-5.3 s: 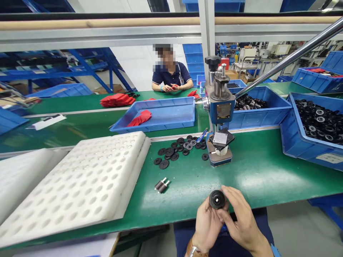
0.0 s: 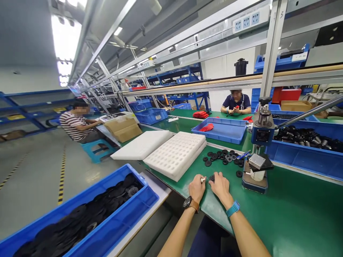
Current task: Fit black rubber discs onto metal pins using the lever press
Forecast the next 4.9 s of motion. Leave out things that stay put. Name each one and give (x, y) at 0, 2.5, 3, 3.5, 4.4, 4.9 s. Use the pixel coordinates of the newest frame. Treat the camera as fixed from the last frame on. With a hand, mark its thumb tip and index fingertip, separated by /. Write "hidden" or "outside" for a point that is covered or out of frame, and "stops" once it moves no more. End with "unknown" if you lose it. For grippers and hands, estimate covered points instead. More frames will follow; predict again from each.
metal pin with dark cylindrical body: (203, 179) (201, 182) (203, 185) (209, 167) (219, 178) (219, 175)
flat black rubber disc: (212, 178) (211, 181) (211, 179) (223, 181) (222, 176) (220, 175)
left hand: (204, 178)/(204, 181) (203, 181)/(203, 184) (204, 182)/(204, 186) (210, 170)/(210, 169) (222, 181)/(224, 173) (220, 177)/(220, 168)
right hand: (210, 180)/(215, 177) (205, 246)/(206, 248) (210, 183)/(213, 180) (222, 184)/(223, 181) (228, 184)/(222, 170) (224, 183)/(223, 168)

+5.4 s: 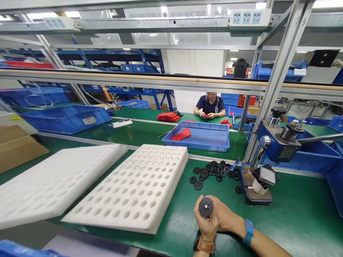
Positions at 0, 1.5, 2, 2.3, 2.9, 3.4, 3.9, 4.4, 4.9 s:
metal pin with dark cylindrical body: (206, 208) (224, 202) (224, 205) (225, 205) (223, 204) (223, 204) (222, 204) (223, 203) (224, 202)
flat black rubber disc: (206, 207) (226, 200) stops
left hand: (210, 206)/(200, 199) (228, 203)/(231, 201) (228, 207)/(233, 200) (228, 206)/(232, 198) (225, 206)/(229, 197) stops

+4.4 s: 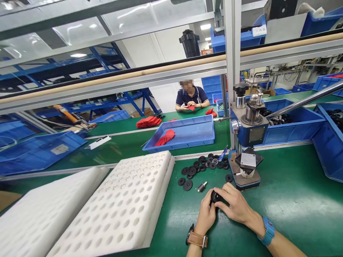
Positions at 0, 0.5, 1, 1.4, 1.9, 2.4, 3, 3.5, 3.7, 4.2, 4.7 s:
small black disc with raised hub: (217, 197) (218, 194) (223, 193) (223, 194) (222, 195) (218, 201) (216, 200) stops
left hand: (216, 200)/(218, 189) (216, 199)/(218, 189) (217, 199)/(218, 196) (217, 201)/(218, 197) (217, 201)/(217, 197) (217, 203)/(218, 197) (216, 202)/(220, 193) stops
right hand: (217, 203)/(212, 190) (219, 199)/(214, 189) (223, 198)/(220, 192) (224, 201)/(220, 195) (224, 200)/(219, 194) (218, 206)/(212, 193) stops

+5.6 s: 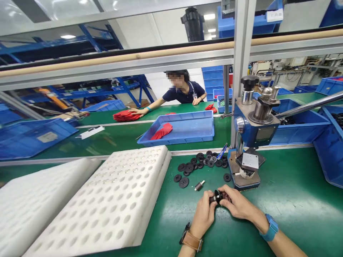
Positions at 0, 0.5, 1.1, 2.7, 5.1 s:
steel press lever with red knob: (313, 105) (313, 105) (313, 105) (313, 105) (316, 146)
metal pin with dark cylindrical body: (213, 198) (215, 199) (212, 198) (215, 158) (252, 154)
flat black rubber disc: (217, 196) (218, 197) (217, 195) (224, 162) (254, 163)
small black disc with raised hub: (220, 196) (221, 196) (220, 195) (228, 163) (255, 168)
left hand: (214, 201)/(215, 198) (213, 202)/(216, 199) (216, 200)/(215, 198) (225, 156)/(221, 150) (260, 154)/(261, 153)

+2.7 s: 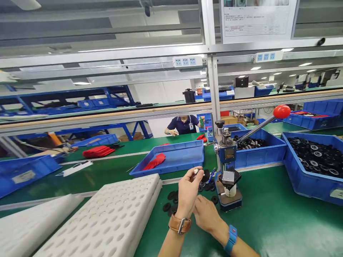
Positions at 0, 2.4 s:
steel press lever with red knob: (260, 126) (265, 160)
metal pin with dark cylindrical body: (198, 173) (227, 170)
flat black rubber disc: (204, 175) (229, 177)
small black disc with raised hub: (206, 176) (229, 181)
left hand: (204, 169)/(202, 167) (231, 169)/(233, 169)

